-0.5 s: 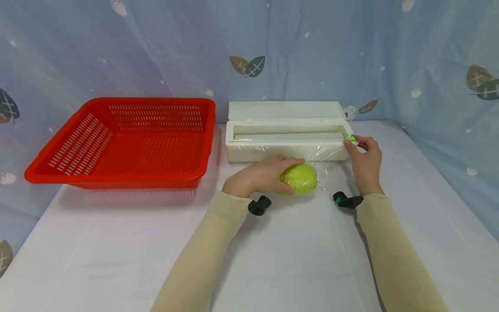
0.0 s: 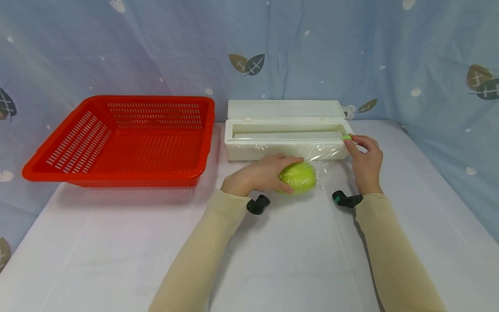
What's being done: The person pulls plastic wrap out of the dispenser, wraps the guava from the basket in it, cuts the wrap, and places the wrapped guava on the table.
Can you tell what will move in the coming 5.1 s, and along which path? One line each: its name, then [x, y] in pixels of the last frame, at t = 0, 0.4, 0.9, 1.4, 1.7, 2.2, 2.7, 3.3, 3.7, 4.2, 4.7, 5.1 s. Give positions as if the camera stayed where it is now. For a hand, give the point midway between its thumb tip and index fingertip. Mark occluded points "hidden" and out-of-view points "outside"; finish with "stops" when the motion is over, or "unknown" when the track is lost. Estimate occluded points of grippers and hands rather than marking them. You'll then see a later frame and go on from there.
small green cutter slider: [346, 137] [343, 137] [343, 138] [341, 138] [339, 137] [338, 138] [338, 138] [337, 138] [335, 138] [333, 138] stops
right hand: [350, 136] [349, 137] [348, 136] [346, 138] [345, 137] [344, 138] [343, 138] [341, 138] [339, 138] [337, 138] stops

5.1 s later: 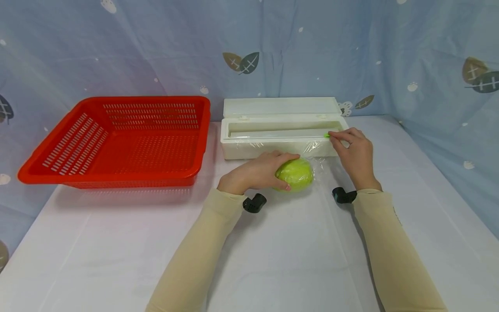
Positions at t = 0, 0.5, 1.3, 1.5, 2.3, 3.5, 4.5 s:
small green cutter slider: [327, 135] [326, 135] [324, 135] [324, 135] [321, 135] [317, 135] [314, 136]
right hand: [331, 135] [330, 135] [328, 136] [327, 135] [326, 136] [321, 137] [318, 138]

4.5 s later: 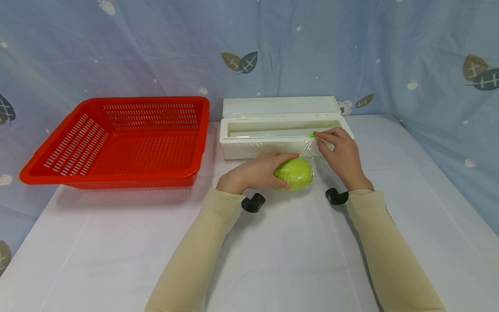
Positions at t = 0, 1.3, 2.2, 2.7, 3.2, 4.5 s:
small green cutter slider: [313, 135] [309, 135] [307, 135] [306, 135] stops
right hand: [317, 137] [312, 138] [310, 139] [309, 139] stops

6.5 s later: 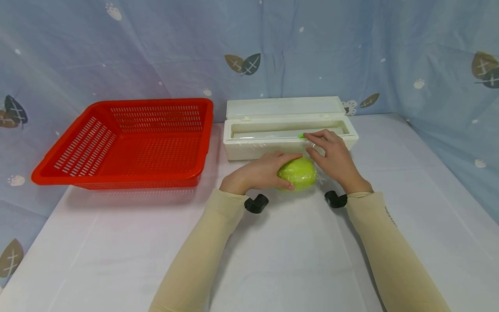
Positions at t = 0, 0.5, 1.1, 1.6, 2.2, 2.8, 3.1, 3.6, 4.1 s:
right hand: [305, 142] [302, 142] [300, 145] [297, 148] [297, 149] [302, 139] [300, 140] stops

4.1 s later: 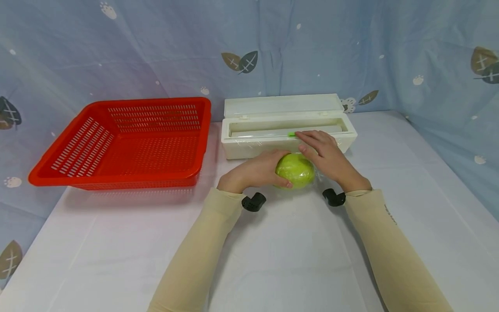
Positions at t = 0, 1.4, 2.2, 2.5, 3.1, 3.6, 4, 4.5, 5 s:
left hand: [291, 170] [291, 171] [293, 169] [292, 167] [292, 168] [292, 167] [292, 166] [291, 160] [288, 156]
right hand: [297, 140] [292, 142] [290, 141] [294, 138] [293, 147] [293, 150] [292, 159] [291, 159] [284, 164]

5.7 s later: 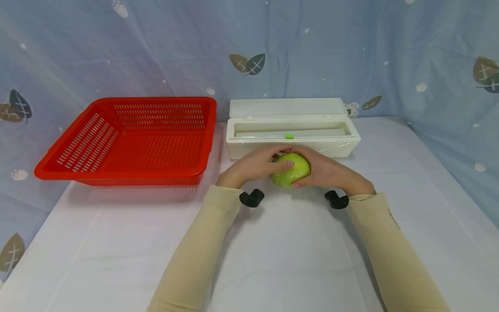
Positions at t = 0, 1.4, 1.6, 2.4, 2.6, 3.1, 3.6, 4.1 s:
left hand: [294, 157] [286, 141] stops
right hand: [287, 169] [286, 160] stops

